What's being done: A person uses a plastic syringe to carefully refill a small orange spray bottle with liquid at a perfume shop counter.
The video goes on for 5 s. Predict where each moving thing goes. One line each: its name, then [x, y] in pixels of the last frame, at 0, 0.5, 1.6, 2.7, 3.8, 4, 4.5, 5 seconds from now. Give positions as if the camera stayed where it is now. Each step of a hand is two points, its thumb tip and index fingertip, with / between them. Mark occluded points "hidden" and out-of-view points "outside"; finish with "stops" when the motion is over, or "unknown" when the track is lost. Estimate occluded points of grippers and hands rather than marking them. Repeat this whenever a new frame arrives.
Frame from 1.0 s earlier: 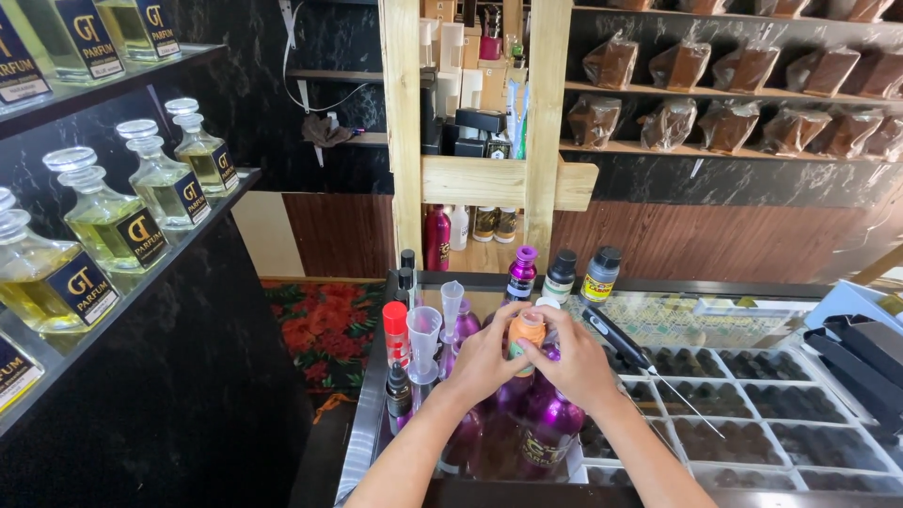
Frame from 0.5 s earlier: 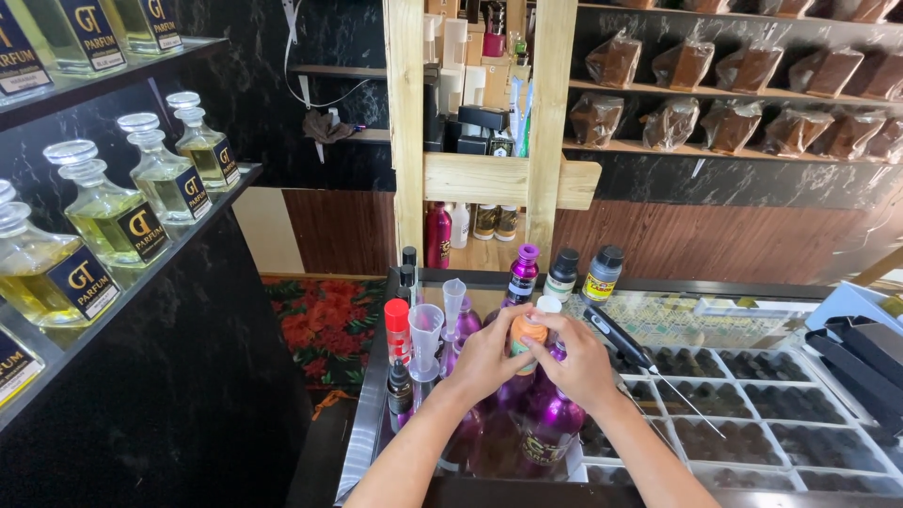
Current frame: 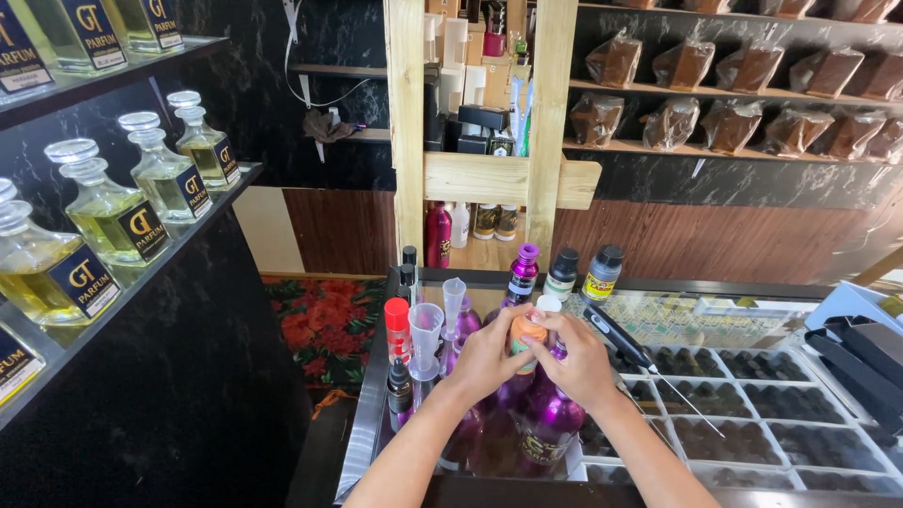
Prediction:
white screw cap: [549, 303] [549, 303] [549, 303] [547, 325] [537, 309] [534, 311] stops
right hand: [527, 341]/[539, 328] [526, 340]/[539, 329] [526, 338]/[537, 319] [543, 345]/[538, 310] [542, 318]/[545, 293] [533, 323]/[539, 298] [523, 337]/[545, 299] [520, 340]/[540, 298]

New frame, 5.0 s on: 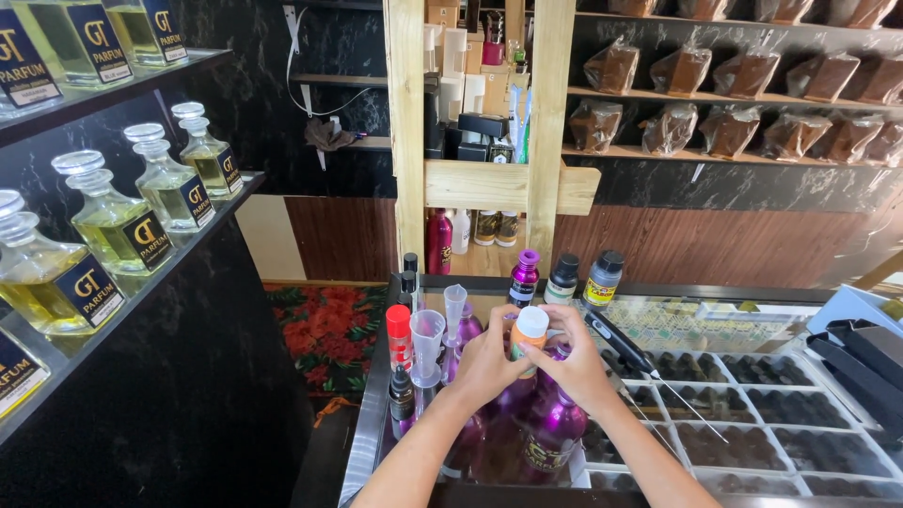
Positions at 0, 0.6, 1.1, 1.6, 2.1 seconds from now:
right hand: [521, 346]/[541, 303] [522, 340]/[539, 306] [533, 329]/[535, 305] [519, 349]/[535, 304] [523, 347]/[538, 317]

